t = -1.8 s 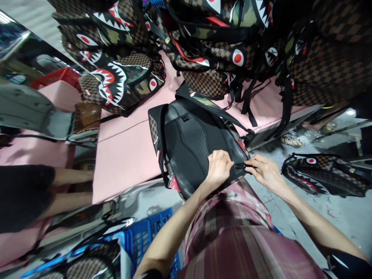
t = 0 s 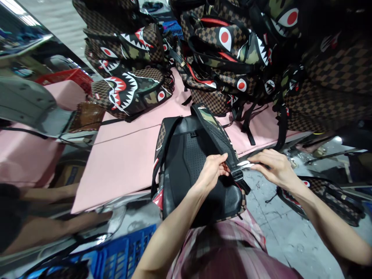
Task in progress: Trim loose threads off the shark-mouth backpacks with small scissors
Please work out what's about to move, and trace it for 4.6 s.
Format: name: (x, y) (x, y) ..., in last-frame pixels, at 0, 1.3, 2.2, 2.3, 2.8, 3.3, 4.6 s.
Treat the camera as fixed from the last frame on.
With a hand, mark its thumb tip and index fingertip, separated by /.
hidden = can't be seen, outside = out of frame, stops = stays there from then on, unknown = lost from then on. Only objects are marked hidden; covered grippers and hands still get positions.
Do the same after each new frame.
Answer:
small black thread scissors: (246, 164) (245, 165) (240, 168) (240, 166) (248, 169) (251, 158) (220, 160)
left hand: (231, 154)/(229, 163) (233, 156)/(229, 167) (232, 158)/(229, 168) (231, 159)/(228, 169) (226, 165)/(233, 156) (239, 141)/(232, 150) (201, 175)/(204, 181)
right hand: (251, 167)/(248, 163) (250, 167)/(245, 162) (244, 168)/(240, 165) (245, 166)/(241, 164) (235, 179)/(236, 179) (245, 163)/(246, 153) (208, 164)/(210, 164)

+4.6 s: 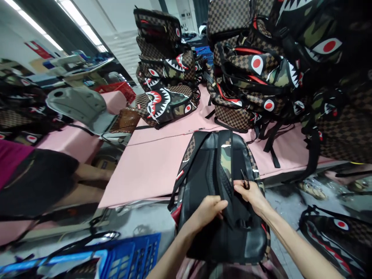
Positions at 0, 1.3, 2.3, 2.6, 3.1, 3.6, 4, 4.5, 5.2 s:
shark-mouth backpack with black padded back: (222, 195) (218, 197) (218, 194) (217, 194) (214, 199) (215, 197) (215, 200) stops
small black thread scissors: (245, 182) (248, 187) (249, 181) (244, 193) (243, 195) (244, 195) (244, 197) stops
left hand: (226, 196)/(227, 203) (222, 190)/(221, 187) (222, 187)/(222, 184) (203, 208)/(200, 185) (202, 216)/(200, 192) (194, 222)/(196, 196) (191, 226)/(194, 198) (188, 225)/(194, 200) (181, 218)/(193, 204)
right hand: (233, 185)/(234, 184) (233, 194)/(239, 191) (237, 181)/(240, 182) (231, 199)/(242, 200) (231, 201)/(243, 201) (232, 201)/(243, 201) (231, 203)/(242, 203) (231, 203)/(244, 206) (232, 203)/(242, 203)

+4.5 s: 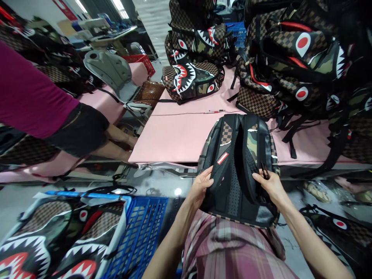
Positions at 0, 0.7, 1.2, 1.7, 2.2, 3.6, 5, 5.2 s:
shark-mouth backpack with black padded back: (238, 170) (239, 170) (236, 171) (241, 155) (243, 146) (243, 137) (244, 132) (243, 134)
small black thread scissors: (265, 173) (267, 173) (266, 172) (286, 132) (270, 126) (244, 106) (246, 103) (261, 98)
left hand: (216, 181)/(217, 166) (211, 174)/(217, 169) (212, 178)/(212, 163) (206, 121)/(207, 115) (236, 106)/(237, 107) (237, 104)/(238, 103) (240, 100)/(237, 107) (237, 92)/(238, 95)
right hand: (253, 173)/(262, 179) (254, 174)/(261, 177) (253, 174)/(261, 162) (278, 128)/(282, 124) (278, 122)/(274, 116) (248, 105)/(247, 106) (248, 101)/(247, 102) (257, 102)/(261, 93)

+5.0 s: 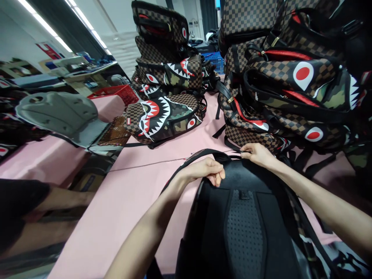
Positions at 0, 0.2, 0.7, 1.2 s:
shark-mouth backpack with black padded back: (245, 226) (244, 225) (246, 224) (252, 222)
small black thread scissors: (237, 154) (260, 151) (283, 148) (285, 155)
left hand: (228, 163)/(225, 171) (222, 141)/(224, 144) (243, 149)/(242, 145) (266, 146)/(261, 153)
right hand: (240, 153)/(239, 151) (255, 158)/(257, 141) (270, 149)/(270, 147) (273, 156)/(269, 156)

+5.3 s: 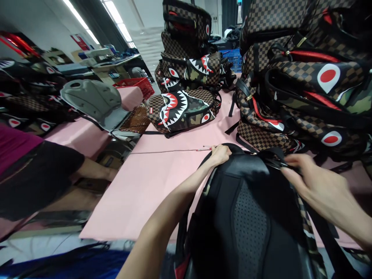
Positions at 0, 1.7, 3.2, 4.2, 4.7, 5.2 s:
shark-mouth backpack with black padded back: (251, 221) (250, 241) (255, 277) outside (246, 274) outside
small black thread scissors: (280, 164) (267, 179) hidden outside outside outside
left hand: (228, 152)/(230, 156) (223, 185)/(225, 180) (248, 207)/(243, 193) (240, 271)/(250, 252) outside outside
right hand: (272, 164)/(274, 159) (265, 182)/(258, 179) outside (297, 276)/(265, 254) outside outside

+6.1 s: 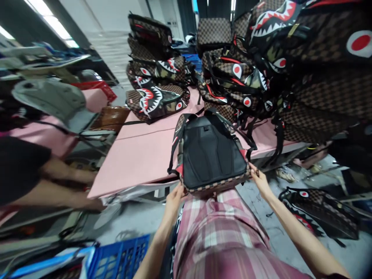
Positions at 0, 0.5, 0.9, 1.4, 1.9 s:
small black thread scissors: (257, 172) (252, 165) (262, 173) (282, 189) (270, 189)
left hand: (183, 187)/(182, 182) (183, 180)/(183, 178) (179, 233)/(177, 233) (169, 195)/(175, 186) (180, 187)/(188, 179)
right hand: (253, 170)/(250, 163) (246, 164)/(244, 163) (256, 206)/(259, 209) (269, 185)/(267, 180) (260, 187)/(259, 180)

